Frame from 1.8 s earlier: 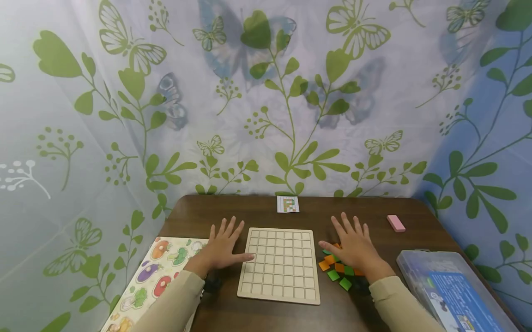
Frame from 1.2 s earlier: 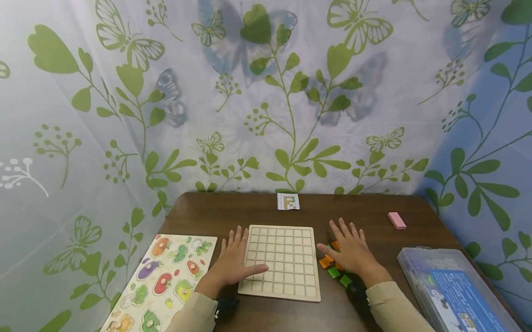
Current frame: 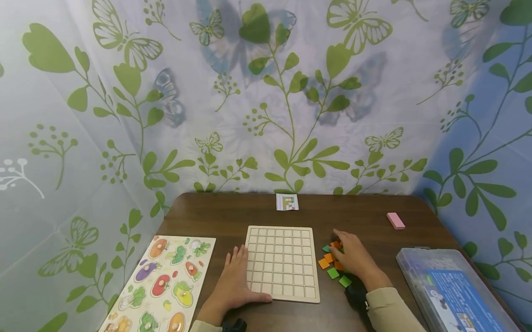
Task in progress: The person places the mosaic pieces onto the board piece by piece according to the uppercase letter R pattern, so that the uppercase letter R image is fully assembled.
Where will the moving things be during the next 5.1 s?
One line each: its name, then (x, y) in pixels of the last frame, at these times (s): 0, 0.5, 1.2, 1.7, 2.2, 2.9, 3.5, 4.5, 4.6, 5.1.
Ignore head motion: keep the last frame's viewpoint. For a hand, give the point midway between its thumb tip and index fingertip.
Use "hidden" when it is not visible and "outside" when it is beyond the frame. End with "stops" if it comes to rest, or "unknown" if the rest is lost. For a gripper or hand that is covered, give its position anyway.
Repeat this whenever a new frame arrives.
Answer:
orange square mosaic tile: hidden hidden hidden (344, 243) (344, 243) (345, 243) (343, 244) (336, 238) (331, 237) (308, 236)
right hand: (336, 241) (337, 244) (336, 245) (341, 244) (345, 244) (346, 244) (345, 244) (339, 238) (335, 236) (306, 238)

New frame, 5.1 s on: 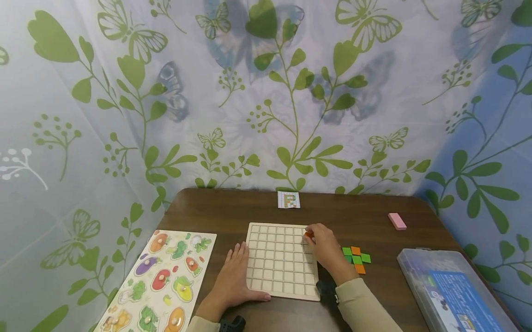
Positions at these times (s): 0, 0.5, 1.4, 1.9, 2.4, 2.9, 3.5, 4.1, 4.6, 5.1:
orange square mosaic tile: (309, 234) (296, 236) (273, 234) stops
right hand: (308, 236) (294, 239) (272, 237) (271, 239) (273, 238) (276, 238) (287, 238) (299, 237) (311, 236) (331, 240)

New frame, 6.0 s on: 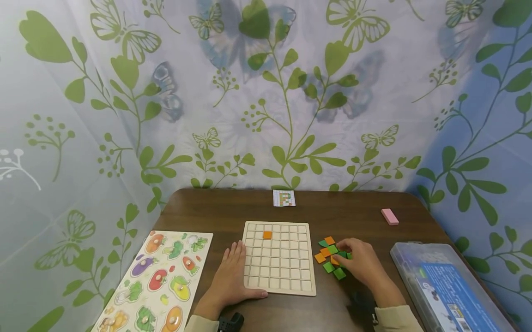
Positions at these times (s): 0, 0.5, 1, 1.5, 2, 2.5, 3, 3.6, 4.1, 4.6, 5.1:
green square mosaic tile: (339, 274) (339, 274) (339, 274) (339, 274) (339, 272) (339, 273) (337, 270) (327, 261) (316, 254) (304, 247) (293, 241)
right hand: (339, 254) (340, 263) (339, 270) (339, 275) (340, 276) (340, 275) (338, 273) (329, 263) (318, 256) (306, 249) (294, 243)

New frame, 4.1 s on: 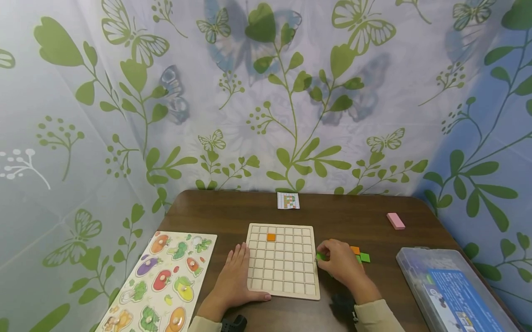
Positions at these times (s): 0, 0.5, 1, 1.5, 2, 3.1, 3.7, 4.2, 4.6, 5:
green square mosaic tile: (320, 257) (308, 250) (297, 243) (288, 240) (280, 238) stops
right hand: (322, 259) (310, 252) (298, 246) (289, 243) (281, 239) (281, 239) (281, 238) (283, 239) (287, 237) (295, 236)

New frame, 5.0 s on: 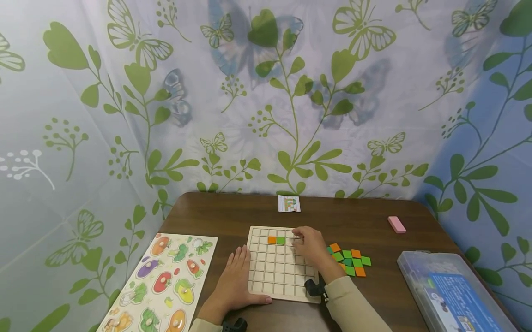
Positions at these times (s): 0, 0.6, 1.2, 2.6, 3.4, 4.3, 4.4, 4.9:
right hand: (296, 239) (310, 241) (321, 246) (347, 258) (344, 265) (342, 270) stops

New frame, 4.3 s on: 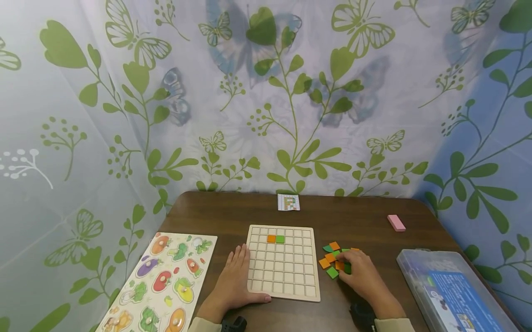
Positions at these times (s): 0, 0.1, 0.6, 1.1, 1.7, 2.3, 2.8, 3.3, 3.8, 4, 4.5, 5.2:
orange square mosaic tile: (339, 266) (339, 266) (339, 265) (339, 265) (339, 264) (330, 260) (316, 252) (306, 244) (294, 240) (291, 239) stops
right hand: (341, 268) (341, 268) (341, 269) (341, 269) (340, 266) (330, 263) (316, 255) (307, 246) (295, 241) (293, 241) stops

